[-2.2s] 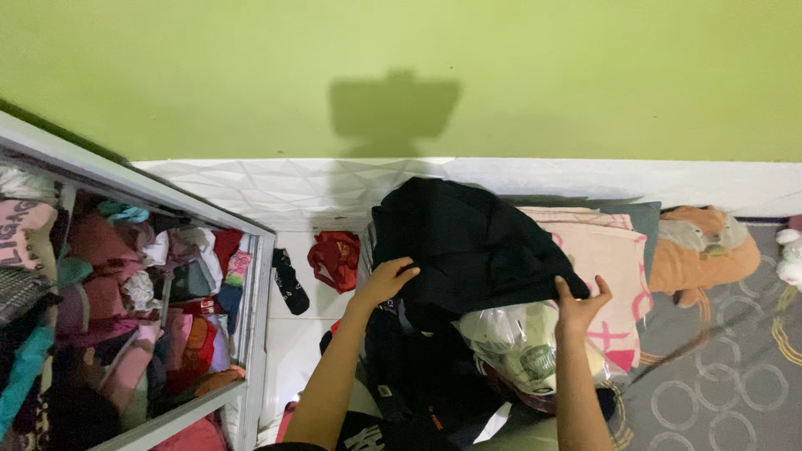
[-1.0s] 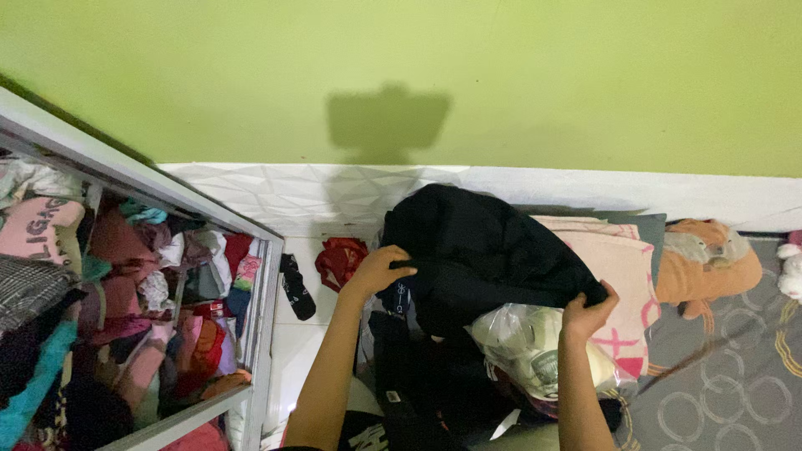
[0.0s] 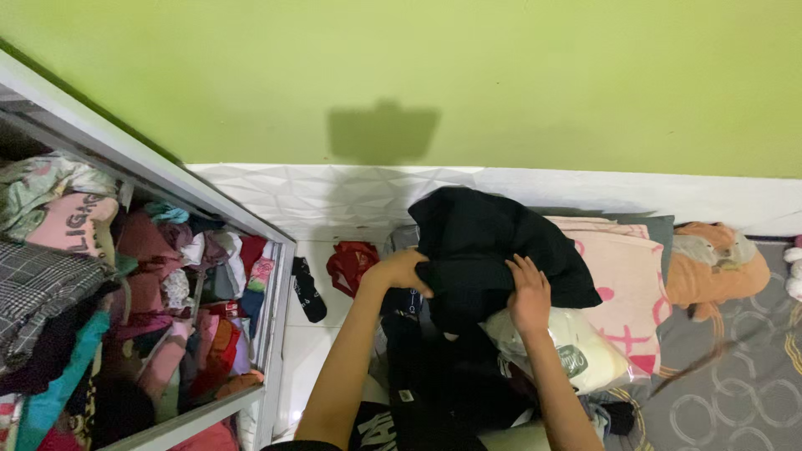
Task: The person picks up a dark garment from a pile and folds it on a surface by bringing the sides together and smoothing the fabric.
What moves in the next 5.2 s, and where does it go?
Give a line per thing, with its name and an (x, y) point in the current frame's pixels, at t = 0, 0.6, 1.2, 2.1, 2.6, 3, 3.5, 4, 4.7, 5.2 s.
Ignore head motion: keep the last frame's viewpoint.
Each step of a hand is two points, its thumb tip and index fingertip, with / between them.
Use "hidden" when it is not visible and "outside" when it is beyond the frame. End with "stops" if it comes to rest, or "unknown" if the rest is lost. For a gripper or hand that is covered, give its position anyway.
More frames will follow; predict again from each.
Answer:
left hand: (427, 298)/(429, 273) (379, 261)/(383, 256) (358, 257)/(358, 256) (360, 268)/(358, 251) (417, 283)/(414, 273) (481, 277)/(480, 261) (522, 277)/(513, 256) (526, 256)/(522, 243) (533, 254)/(527, 239) (496, 271)/(488, 256)
right hand: (519, 288)/(509, 260) (524, 287)/(513, 262) (517, 288)/(505, 268) (508, 299)/(502, 282) (505, 312)/(507, 293) (547, 299)/(550, 288) (566, 311)/(582, 302) (576, 311)/(585, 307) (585, 305)/(598, 296) (552, 312)/(561, 294)

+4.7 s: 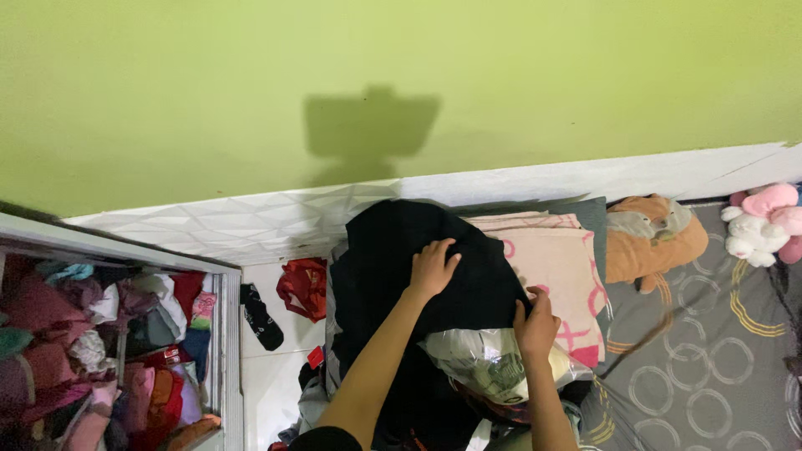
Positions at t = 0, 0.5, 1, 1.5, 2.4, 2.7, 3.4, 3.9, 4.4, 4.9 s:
black garment: (426, 269) (421, 268) (427, 267) (427, 265) (414, 268) (406, 272) (356, 234) (329, 231) (287, 237) (282, 243)
left hand: (458, 256)/(451, 240) (422, 281)/(413, 265) (400, 272)/(397, 267) (397, 278)/(392, 261) (393, 327)/(392, 300) (357, 309)/(350, 292) (264, 234)/(268, 218) (222, 224)/(216, 214) (201, 245)/(180, 250) (185, 243)/(176, 236)
right hand: (516, 301)/(529, 290) (480, 318)/(486, 297) (466, 325)/(471, 292) (469, 321)/(472, 290) (459, 311)/(448, 295) (460, 290)/(447, 275) (457, 235)/(449, 221) (446, 217)/(443, 210) (397, 188)/(388, 178) (396, 171)/(384, 159)

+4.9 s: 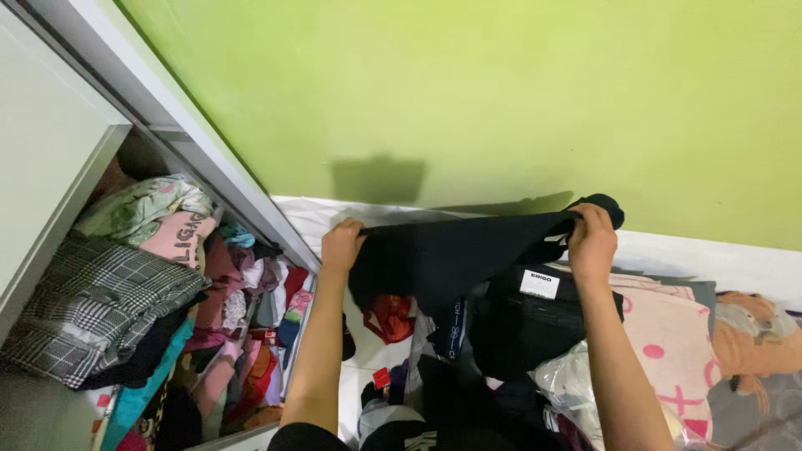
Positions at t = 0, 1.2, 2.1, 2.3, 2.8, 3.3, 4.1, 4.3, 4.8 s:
black garment: (457, 254) (506, 235) (550, 250) (536, 262) (533, 303) (531, 308) (540, 311) (535, 310) (530, 316)
left hand: (364, 236)/(361, 229) (394, 183)/(392, 181) (418, 218)/(417, 218) (412, 240)/(410, 242) (419, 284)/(412, 283) (418, 318)/(412, 318) (538, 319)/(538, 305) (555, 325)/(555, 307) (598, 318)/(602, 309)
right hand: (581, 219)/(575, 208) (652, 222)/(655, 219) (680, 262)/(682, 249) (657, 286)/(655, 276) (617, 340)/(620, 335) (597, 384)/(600, 384) (600, 367)/(596, 369) (597, 360)/(596, 362) (598, 356)/(592, 357)

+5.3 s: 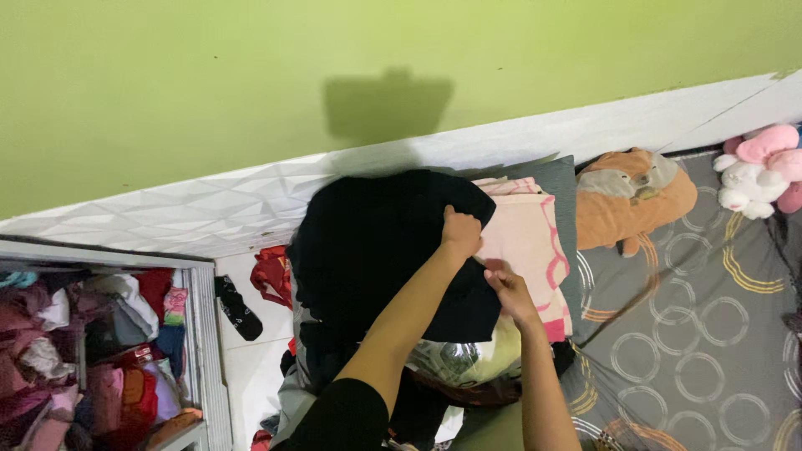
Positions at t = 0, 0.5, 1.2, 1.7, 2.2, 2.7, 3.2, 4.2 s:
black garment: (395, 253) (403, 251) (409, 249) (407, 246) (407, 243) stops
left hand: (478, 238)/(468, 235) (496, 208)/(489, 207) (437, 240)/(419, 197) (415, 202)/(405, 203) (396, 185)/(389, 183) (404, 204)/(401, 188) (377, 243)/(368, 224) (358, 275)/(346, 268)
right hand: (487, 274)/(486, 286) (498, 274)/(499, 278) (470, 289)/(483, 293) (471, 282)/(478, 280) (472, 286)/(479, 289) (478, 285)/(494, 279) (475, 290)/(494, 292) (480, 310)/(464, 276)

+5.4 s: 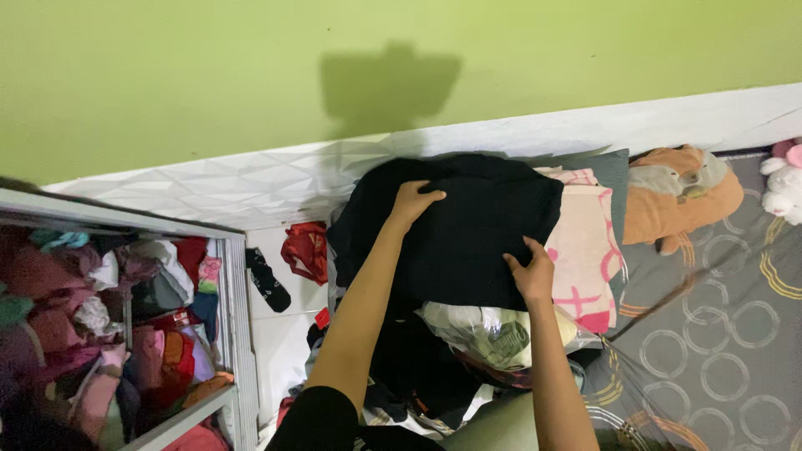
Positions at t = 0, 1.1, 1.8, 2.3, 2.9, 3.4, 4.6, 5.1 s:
left hand: (445, 195)/(429, 183) (431, 247)/(409, 254) (407, 240)/(408, 253) (407, 247)/(407, 253) (401, 256)/(395, 259) (395, 261)/(388, 261) (379, 302)/(380, 286) (378, 253)/(377, 234)
right hand: (505, 255)/(525, 233) (499, 275)/(502, 264) (503, 285)/(497, 272) (498, 290)/(497, 277) (500, 295)/(495, 281) (484, 285)/(483, 275) (471, 301)/(458, 270) (471, 264)/(472, 244)

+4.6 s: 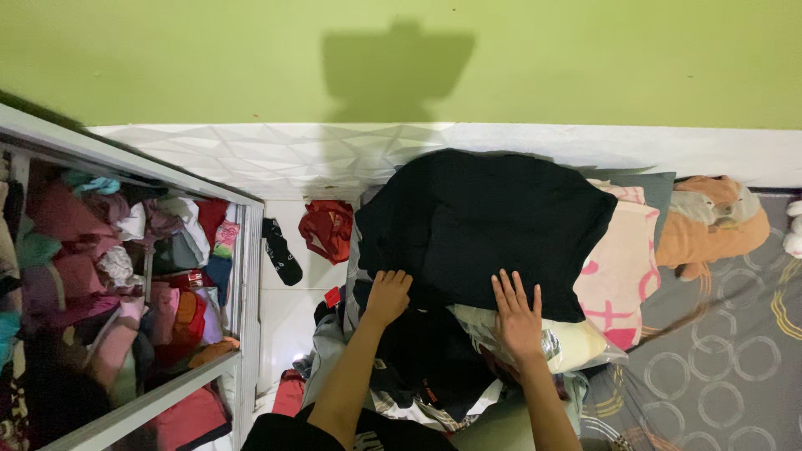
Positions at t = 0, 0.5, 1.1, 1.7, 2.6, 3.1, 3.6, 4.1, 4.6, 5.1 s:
black garment: (476, 232) (477, 231) (481, 237) (481, 248) (478, 247) (479, 241) (478, 241) (485, 230) (479, 244) (479, 244)
left hand: (405, 296)/(408, 280) (414, 248)/(417, 228) (460, 199)/(462, 168) (483, 197)/(485, 168) (492, 197)/(483, 185) (496, 178)/(486, 169) (495, 180)/(486, 164) (491, 156)/(503, 144) (469, 204)/(493, 192) (478, 243)/(499, 240)
right hand: (503, 308)/(496, 276) (513, 272)/(516, 252) (536, 216)/(546, 197) (544, 195)/(559, 185) (554, 222)/(559, 215) (542, 219)/(554, 208) (558, 202)/(570, 203) (576, 196)/(566, 197) (565, 229)/(566, 204) (519, 238)/(539, 188)

